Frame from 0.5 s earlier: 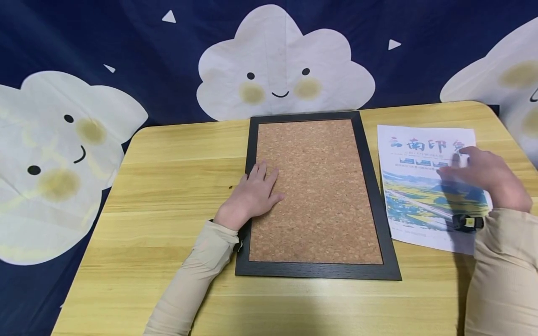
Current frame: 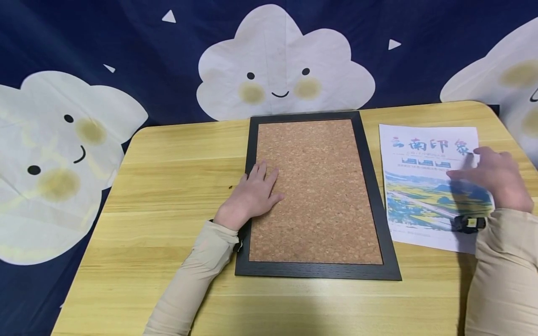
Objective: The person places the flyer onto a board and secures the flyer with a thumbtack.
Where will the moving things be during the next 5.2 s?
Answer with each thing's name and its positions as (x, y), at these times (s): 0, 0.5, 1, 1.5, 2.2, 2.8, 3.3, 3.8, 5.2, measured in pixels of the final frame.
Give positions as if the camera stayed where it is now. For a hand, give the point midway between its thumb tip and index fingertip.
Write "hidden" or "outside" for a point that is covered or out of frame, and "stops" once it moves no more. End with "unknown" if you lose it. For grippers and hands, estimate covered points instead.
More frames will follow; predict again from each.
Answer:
colorful landscape flyer: (440, 184) (439, 186) (435, 183) (434, 173) (443, 147) (441, 141) (439, 135) (440, 137) (383, 157)
right hand: (467, 166) (470, 166) (481, 168) (485, 150) (507, 117) unknown

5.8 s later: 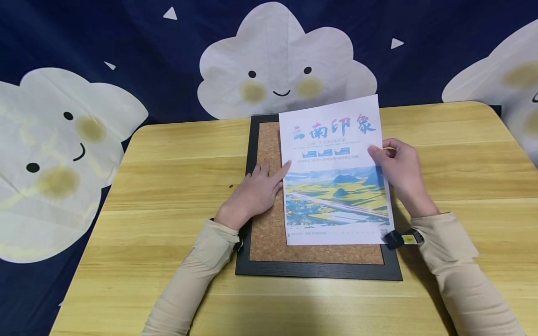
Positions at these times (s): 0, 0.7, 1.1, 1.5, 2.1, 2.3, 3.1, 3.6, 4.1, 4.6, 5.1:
colorful landscape flyer: (334, 174) (329, 182) (319, 183) (314, 185) stops
right hand: (372, 147) (370, 169) (362, 175) (358, 176) (358, 171) (361, 169) (363, 158) (362, 157) stops

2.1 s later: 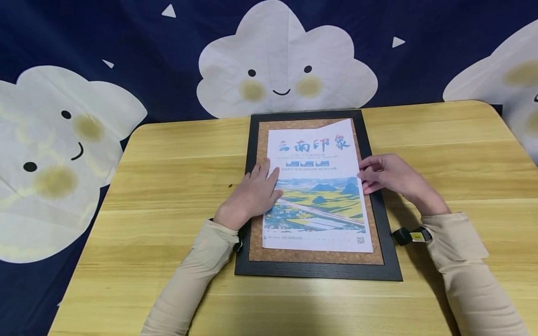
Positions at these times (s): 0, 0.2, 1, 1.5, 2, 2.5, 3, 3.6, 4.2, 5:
right hand: (357, 171) (360, 169) (362, 158) (361, 157) (361, 153) (360, 153) (358, 154) (357, 154) (358, 154) (352, 167)

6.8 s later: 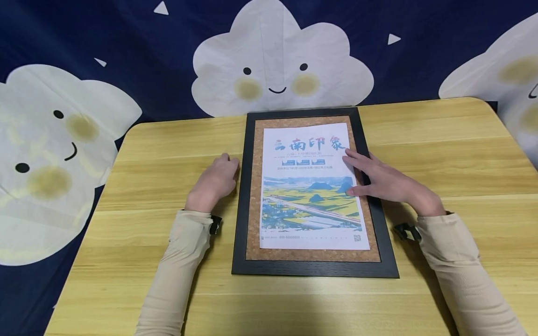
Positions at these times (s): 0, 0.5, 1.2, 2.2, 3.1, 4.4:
left hand: (232, 172) (229, 180) (225, 189) (228, 188) (230, 180) (232, 176)

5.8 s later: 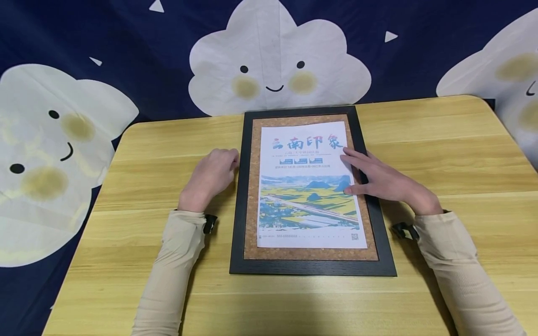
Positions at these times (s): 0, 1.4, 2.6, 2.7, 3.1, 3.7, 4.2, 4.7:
small metal thumbtack: hidden (286, 140) (293, 137) stops
left hand: (230, 164) (284, 138) (291, 134) stops

